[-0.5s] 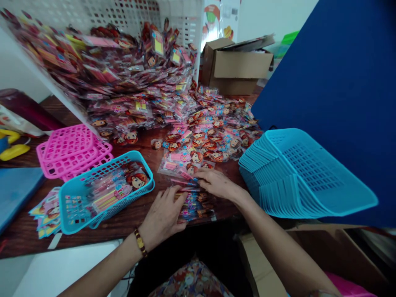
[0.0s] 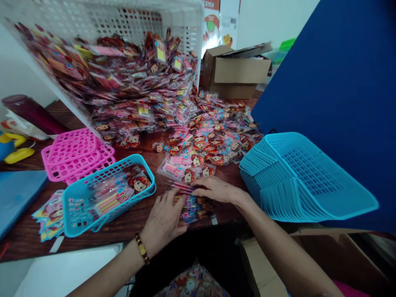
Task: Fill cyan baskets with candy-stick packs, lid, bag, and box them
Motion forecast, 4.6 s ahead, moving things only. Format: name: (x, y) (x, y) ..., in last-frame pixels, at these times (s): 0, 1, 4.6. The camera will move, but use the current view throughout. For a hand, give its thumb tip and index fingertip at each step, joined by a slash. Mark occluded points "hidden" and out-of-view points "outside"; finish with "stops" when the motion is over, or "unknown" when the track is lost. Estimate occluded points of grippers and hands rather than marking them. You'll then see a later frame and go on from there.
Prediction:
left hand: (182, 219)/(186, 197) (178, 218)/(184, 199) (187, 223)/(171, 185)
right hand: (194, 192)/(189, 190) (228, 142)/(228, 139) (193, 230)/(194, 196)

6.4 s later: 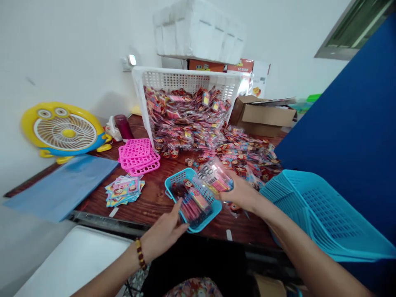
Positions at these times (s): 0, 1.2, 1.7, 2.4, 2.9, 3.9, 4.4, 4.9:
cyan basket with handles: (193, 200) (195, 201) (191, 200) (195, 202) (194, 202) (195, 203) (190, 202) (168, 178)
bunch of candy-stick packs: (216, 177) (193, 197) (193, 198) (195, 202) (195, 202) (198, 204) (194, 203) (173, 175)
left hand: (185, 224)/(183, 197) (181, 200)/(186, 189) (184, 200)/(186, 194) (187, 203)/(186, 202) (188, 208)/(187, 203) (188, 204)/(195, 191) (177, 215)/(188, 209) (176, 188)/(175, 182)
right hand: (215, 195)/(216, 176) (183, 205)/(193, 182) (197, 206)/(195, 186) (192, 206)/(189, 195) (204, 196)/(194, 185) (207, 201)/(202, 184) (214, 201)/(212, 186) (209, 195)/(207, 183)

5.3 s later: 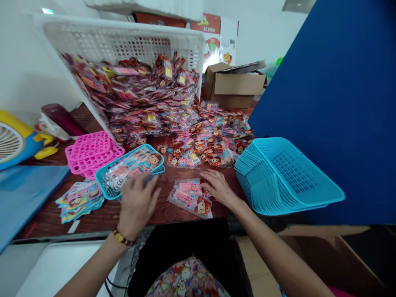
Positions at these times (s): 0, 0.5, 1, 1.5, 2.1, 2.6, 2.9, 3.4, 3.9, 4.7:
bunch of pink and orange candy-stick packs: (191, 202) (191, 201) (190, 201) (187, 199) (185, 201) (182, 204) (187, 204) (188, 207) (191, 213) (192, 196)
pink candy-stick pack: (191, 186) (204, 184) (199, 181) hidden hidden hidden hidden hidden hidden hidden
pair of candy-stick packs: hidden hidden hidden (185, 160) (185, 160) (185, 160) (185, 160) (189, 181) (191, 183) hidden
left hand: (159, 188)/(159, 177) (178, 202)/(180, 191) (176, 202)/(175, 197) (178, 199)/(176, 197) (178, 203)/(176, 196) (178, 206)/(180, 190) (177, 206)/(179, 203) (177, 212)/(179, 209) (177, 216)/(180, 212) (183, 200)/(185, 196)
right hand: (200, 185)/(198, 175) (205, 170)/(205, 171) (203, 185)/(202, 179) (191, 195)/(188, 185) (202, 206)/(196, 200) (193, 203)/(187, 202) (182, 176)/(182, 170) (200, 177)/(200, 172) (195, 182)/(194, 173) unknown

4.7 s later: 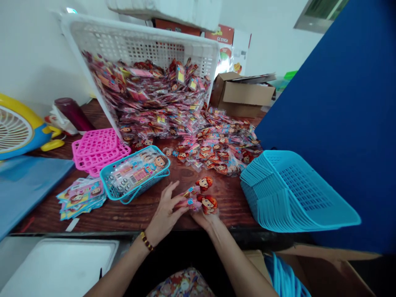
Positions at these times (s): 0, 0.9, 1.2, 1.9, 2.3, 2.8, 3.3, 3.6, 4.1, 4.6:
bunch of pink and orange candy-stick packs: (197, 203) (186, 202) (186, 201) (190, 205) (190, 204) (190, 206) (194, 219) (193, 204) (187, 206) (179, 185)
pink candy-stick pack: hidden hidden hidden hidden hidden hidden (189, 184) (185, 176) stops
orange candy-stick pack: hidden hidden hidden hidden (227, 162) (219, 172) (206, 194) (211, 189) (206, 188) (210, 187)
left hand: (187, 207)/(189, 202) (179, 209)/(172, 183) (181, 205)/(173, 182) (179, 207)/(182, 199) (179, 207)/(181, 199) (180, 208)/(183, 200) (182, 220)/(186, 213) (181, 206)/(183, 198) (177, 208)/(178, 201) (171, 189)/(171, 185)

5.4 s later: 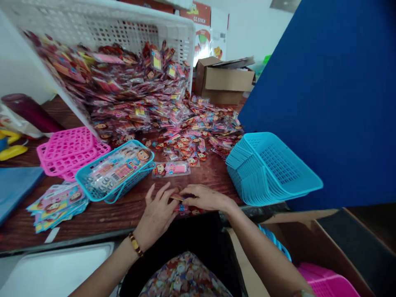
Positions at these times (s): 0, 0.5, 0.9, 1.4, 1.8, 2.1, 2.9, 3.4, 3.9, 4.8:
cyan basket with handles: (115, 171) (115, 171) (115, 171) (115, 171) (115, 171) (115, 171) (115, 171) (115, 171) (122, 172) (127, 172)
bunch of pink and orange candy-stick packs: (184, 208) (185, 208) (186, 208) (186, 207) (185, 207) (186, 208) (182, 201) (170, 202) (154, 166) (128, 171)
pair of orange candy-stick packs: hidden hidden (206, 159) (206, 178) (203, 177) (202, 180) hidden hidden hidden hidden
left hand: (175, 208)/(178, 203) (173, 208)/(178, 203) (173, 207)/(178, 203) (173, 208)/(177, 204) (172, 209)/(177, 205) (173, 210)/(177, 206) (174, 209)/(177, 204) (156, 208)/(155, 191) (102, 188)/(85, 175) (107, 180)/(97, 160)
right hand: (183, 200)/(178, 198) (216, 155)/(217, 151) (205, 161)/(210, 157) (219, 180)/(207, 173) (211, 176)/(208, 169) (208, 180)/(209, 174) (180, 217)/(176, 196) (188, 206)/(175, 193) (165, 174)/(154, 159) (134, 173)/(124, 164)

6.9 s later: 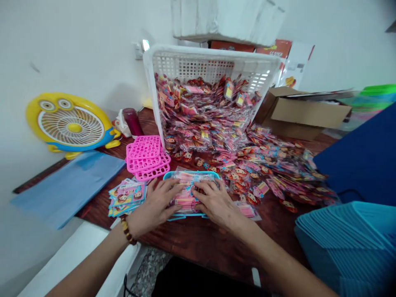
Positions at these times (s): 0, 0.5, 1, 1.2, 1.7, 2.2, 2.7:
left hand: (180, 202)/(187, 185) (187, 209)/(192, 183) (191, 209)/(194, 189) (195, 223)/(195, 202) (185, 216)/(193, 201) (186, 221)/(191, 203) (186, 204)/(185, 202)
right hand: (195, 205)/(190, 192) (198, 198)/(192, 185) (196, 203)/(193, 183) (195, 204)/(193, 184) (203, 202)/(196, 190) (205, 208)/(193, 203) (203, 206)/(200, 199)

